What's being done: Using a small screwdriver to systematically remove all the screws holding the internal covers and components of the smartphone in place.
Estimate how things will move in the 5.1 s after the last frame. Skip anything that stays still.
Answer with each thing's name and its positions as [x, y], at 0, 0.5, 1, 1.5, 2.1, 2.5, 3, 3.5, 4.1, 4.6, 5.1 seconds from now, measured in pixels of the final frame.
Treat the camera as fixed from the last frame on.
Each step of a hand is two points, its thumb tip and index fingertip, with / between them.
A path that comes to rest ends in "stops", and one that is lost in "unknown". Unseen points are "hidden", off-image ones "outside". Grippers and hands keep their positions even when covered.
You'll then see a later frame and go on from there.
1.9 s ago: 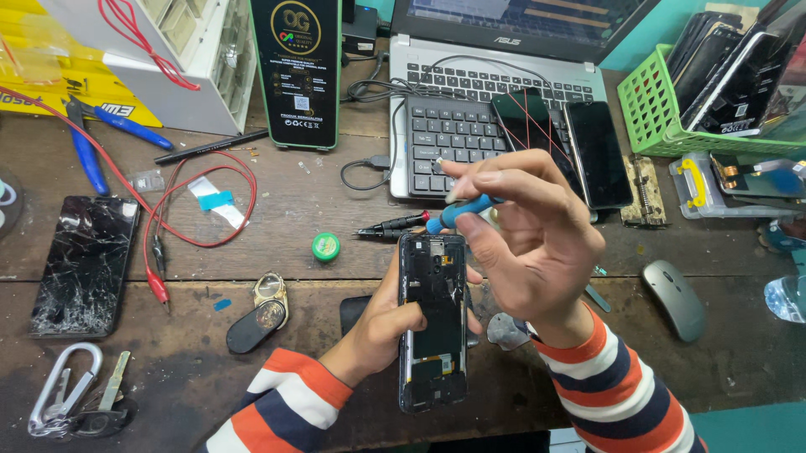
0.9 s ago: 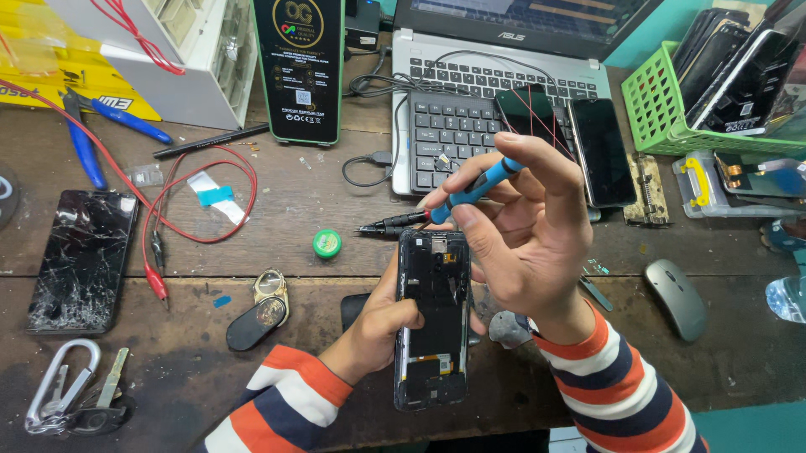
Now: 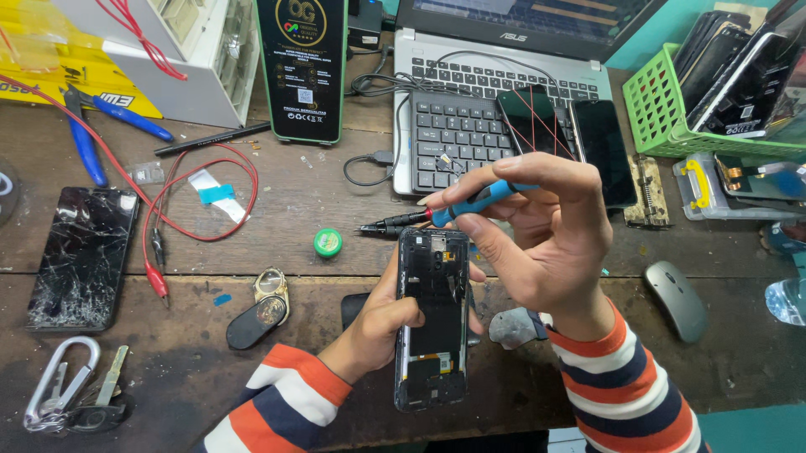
small blue-handled screwdriver: [471, 205] [491, 213] [493, 225] [490, 226] [501, 220] [499, 221] [497, 223] stops
left hand: [425, 318]/[449, 242] [428, 306]/[436, 226] [426, 318]/[445, 237] [427, 315]/[443, 235] [414, 317]/[439, 228] stops
right hand: [462, 215]/[506, 173] [503, 204]/[513, 195] [506, 231]/[499, 209] [500, 237]/[491, 210] [505, 227]/[507, 208] [505, 228]/[503, 208] [501, 227]/[499, 212] [503, 240]/[506, 212] [506, 241]/[493, 217] [503, 238]/[490, 217] [502, 238]/[486, 213]

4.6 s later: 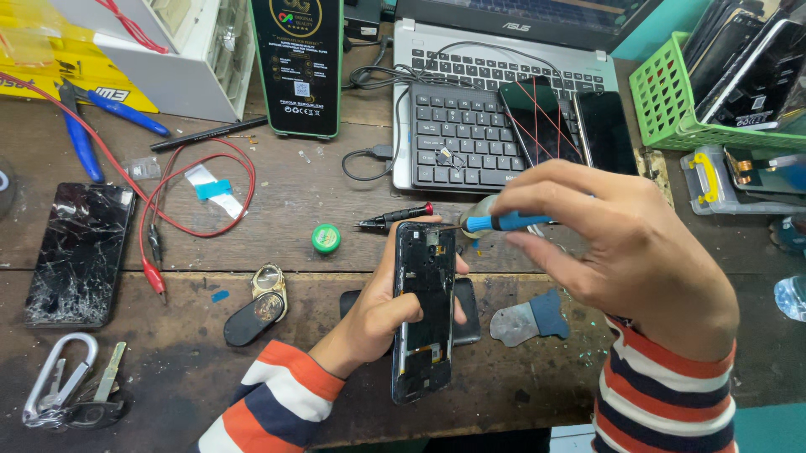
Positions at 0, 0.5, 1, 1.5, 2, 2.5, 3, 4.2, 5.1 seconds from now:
small blue-handled screwdriver: [496, 223] [495, 221] [496, 222] [501, 217] [483, 240] [484, 237] [478, 241] [475, 251] [476, 249]
right hand: [505, 235]/[492, 213] [504, 235]/[488, 209] [507, 231]/[487, 214] [505, 225]/[510, 203] [489, 247]/[495, 229] [491, 239]/[493, 224] [485, 245]/[483, 228] [485, 275]/[476, 231] [496, 259]/[484, 235]

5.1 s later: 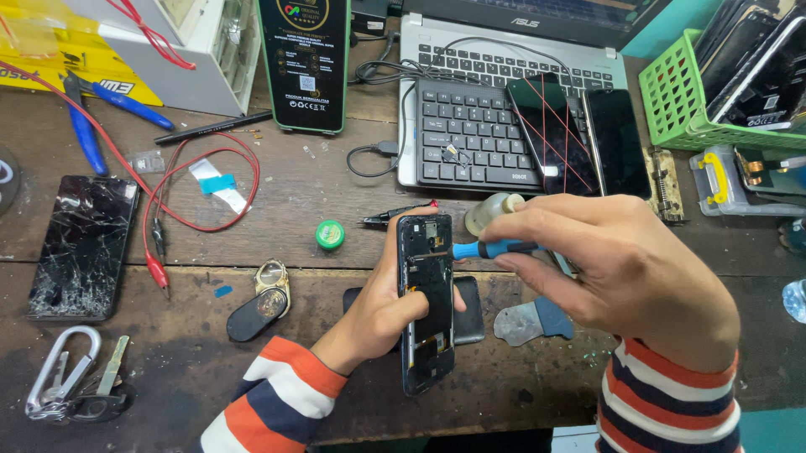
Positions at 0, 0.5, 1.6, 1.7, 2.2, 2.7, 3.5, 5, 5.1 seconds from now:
small blue-handled screwdriver: [484, 249] [483, 251] [484, 249] [490, 248] [496, 252] [482, 267] stops
left hand: [432, 299]/[436, 220] [430, 297]/[436, 220] [433, 297]/[436, 220] [427, 300]/[434, 217] [430, 307]/[432, 214] [430, 305]/[424, 211] stops
right hand: [504, 260]/[492, 235] [500, 271]/[491, 232] [499, 258]/[490, 238] [502, 254]/[500, 236] [503, 258]/[506, 239] [493, 274]/[493, 253] [496, 283]/[483, 258] [495, 281]/[484, 253] [498, 281]/[471, 259]

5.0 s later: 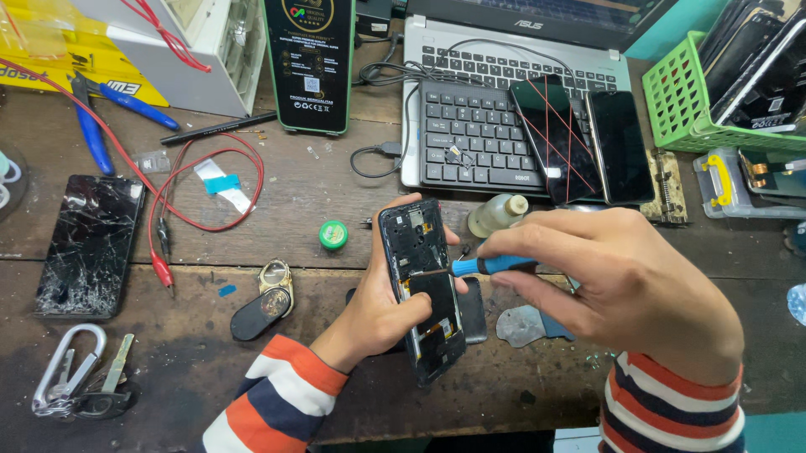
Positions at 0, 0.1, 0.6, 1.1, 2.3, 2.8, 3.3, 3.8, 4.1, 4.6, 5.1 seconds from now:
small blue-handled screwdriver: [482, 266] [480, 269] [481, 268] [486, 262] [489, 264] [489, 265] [489, 263] [492, 261] [493, 260] [491, 261] [499, 254]
right hand: [498, 282]/[487, 254] [501, 281]/[474, 260] [492, 291]/[477, 259] [507, 270]/[491, 253] [498, 282]/[493, 256] [510, 277]/[486, 256] [512, 273]/[493, 257] [507, 270]/[496, 252] [504, 272]/[500, 247] [508, 279]/[497, 248] [516, 266]/[509, 240]

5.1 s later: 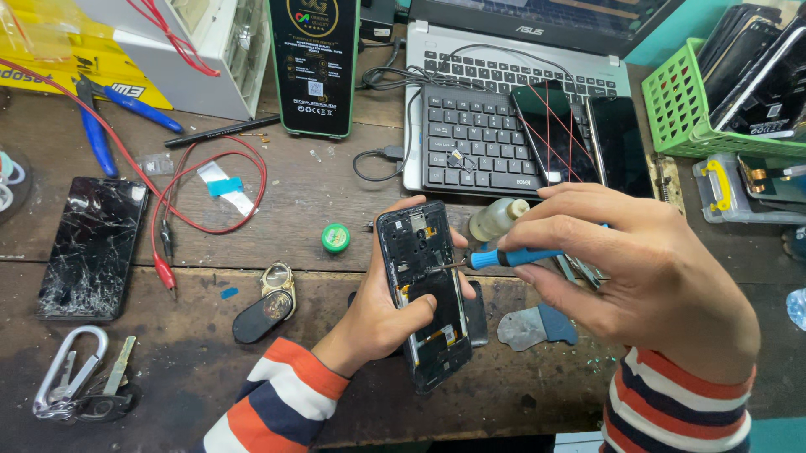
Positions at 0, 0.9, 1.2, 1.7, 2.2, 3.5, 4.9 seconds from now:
opened black smartphone with exposed internals: [424, 294] [424, 298] [425, 301] [426, 302] [425, 298] [434, 303] [382, 265]
small blue-handled screwdriver: [502, 258] [496, 243] [488, 248] [500, 233] [509, 244] [561, 234] hidden
left hand: [441, 297]/[421, 210] [439, 298]/[424, 209] [438, 304]/[426, 209] [414, 314]/[429, 208] [414, 314]/[427, 208] [439, 300]/[441, 212] [379, 270]/[397, 176]
right hand: [519, 270]/[512, 244] [504, 250]/[496, 233] [497, 260]/[490, 241] [511, 238]/[489, 224] [499, 304]/[496, 240] [556, 254]/[550, 219] [510, 335]/[491, 306]

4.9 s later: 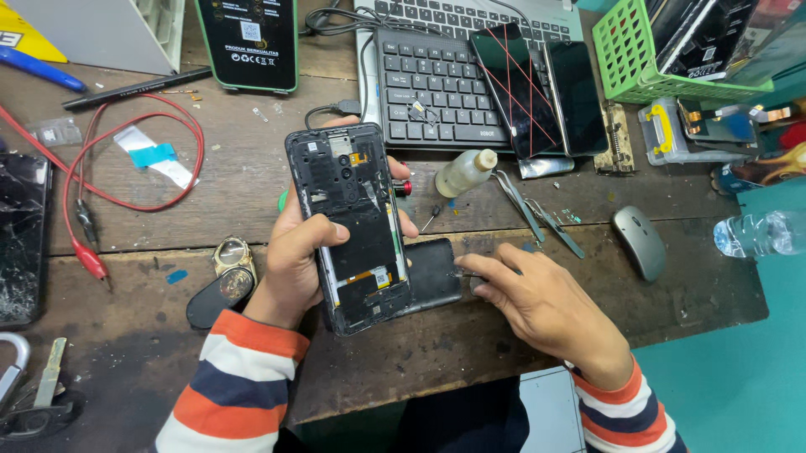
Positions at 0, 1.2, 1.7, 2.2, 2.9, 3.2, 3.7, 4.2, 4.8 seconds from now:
small blue-handled screwdriver: hidden [554, 259] [538, 252] [533, 244] [523, 237] [523, 237] [522, 237] hidden hidden
left hand: [348, 233]/[356, 129] [358, 241]/[369, 136] [360, 242]/[368, 137] [360, 240]/[371, 137] [360, 241]/[373, 141] [359, 242]/[372, 140] [361, 242]/[371, 141] [360, 241]/[369, 141] [362, 238]/[365, 136]
right hand: [482, 288]/[461, 263] [448, 275]/[457, 272] [451, 275]/[471, 280] [444, 278]/[459, 278] [445, 270]/[454, 270] [439, 268]/[435, 266] [425, 275]/[456, 277] [448, 255]/[491, 258] [524, 249]/[489, 225]

